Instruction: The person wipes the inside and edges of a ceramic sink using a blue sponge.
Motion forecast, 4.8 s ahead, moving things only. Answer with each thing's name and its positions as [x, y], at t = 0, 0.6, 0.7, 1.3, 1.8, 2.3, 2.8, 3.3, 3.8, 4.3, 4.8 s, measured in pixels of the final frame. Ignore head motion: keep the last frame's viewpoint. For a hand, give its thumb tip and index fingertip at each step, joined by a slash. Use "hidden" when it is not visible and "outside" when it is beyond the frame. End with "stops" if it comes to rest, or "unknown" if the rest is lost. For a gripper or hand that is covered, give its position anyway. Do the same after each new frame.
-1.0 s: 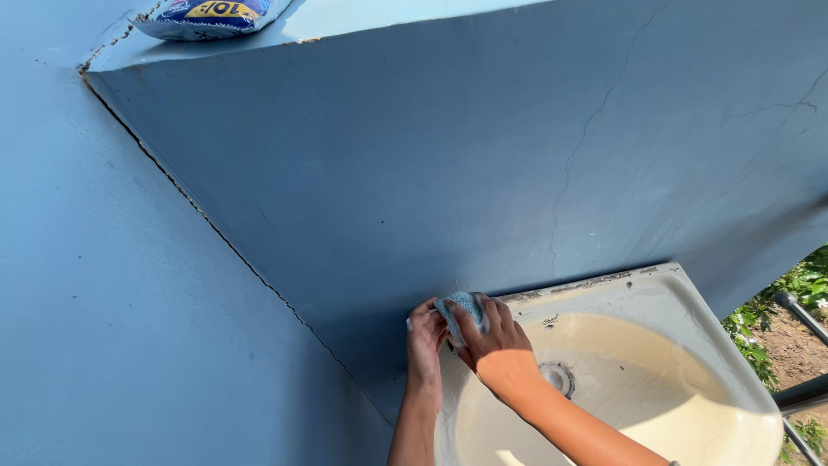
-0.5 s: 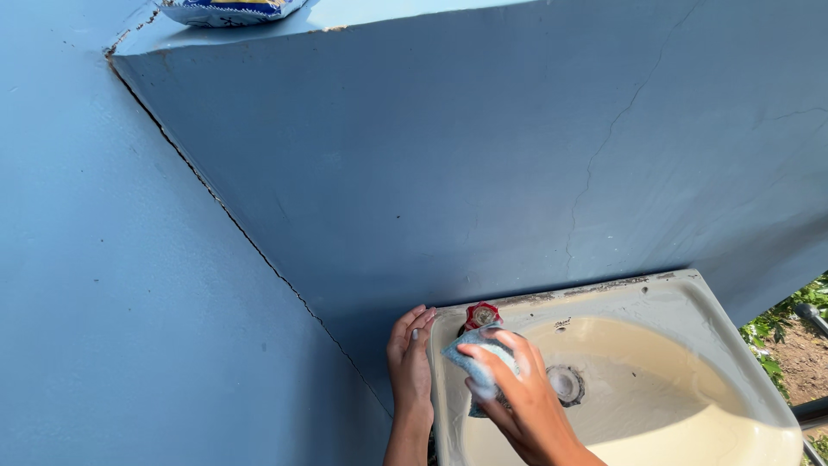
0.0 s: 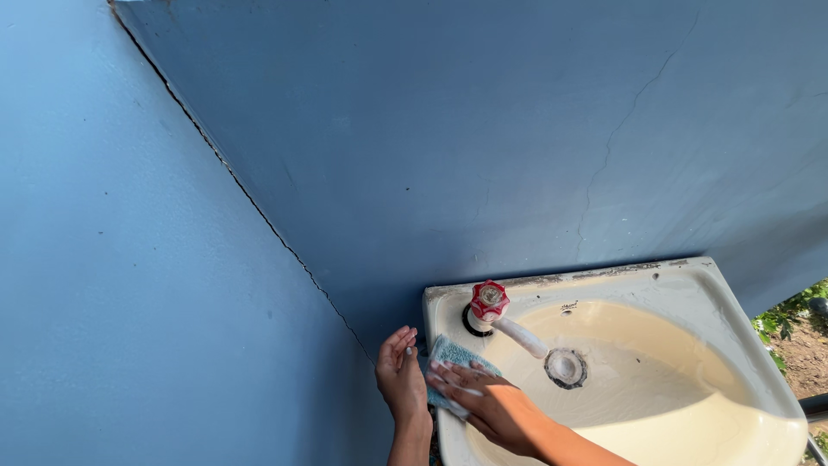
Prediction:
blue sponge: [458, 375] [466, 341] [469, 343] [452, 358] [451, 357] [441, 328] [456, 376] [460, 413] [456, 433] [485, 447] [491, 438]
left hand: [408, 348]/[409, 330] [423, 337]/[423, 323] [419, 336]/[422, 327] [372, 360]/[389, 345] [355, 365]/[384, 346] [353, 361]/[368, 348] [399, 371]/[387, 356] [404, 368]/[402, 363] [421, 370]/[412, 367] [440, 355]/[405, 348] [468, 367]/[432, 335]
right hand: [465, 415]/[436, 381] [464, 382]/[437, 350] [460, 381]/[435, 348] [449, 391]/[424, 360] [450, 402]/[415, 382] [434, 366]/[407, 347] [468, 405]/[431, 371] [465, 436]/[437, 417] outside/[451, 456] [495, 442]/[493, 430] [501, 432]/[498, 410]

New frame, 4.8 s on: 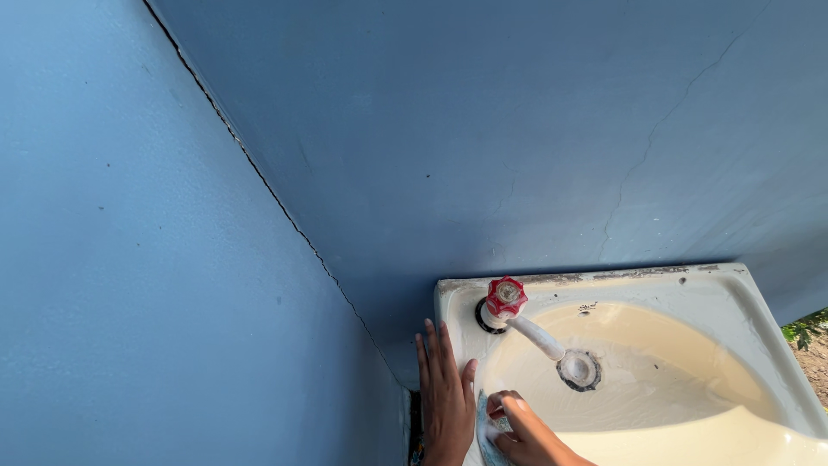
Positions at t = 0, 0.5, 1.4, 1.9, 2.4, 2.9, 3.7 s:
blue sponge: [493, 431] [548, 442] [559, 442] [581, 450] outside outside outside
left hand: [474, 360]/[438, 325] [494, 378]/[455, 320] [479, 377]/[487, 339] stops
right hand: [503, 426]/[501, 403] [559, 444]/[542, 421] [570, 455]/[553, 437] [587, 464]/[576, 451] outside outside/[516, 463] outside

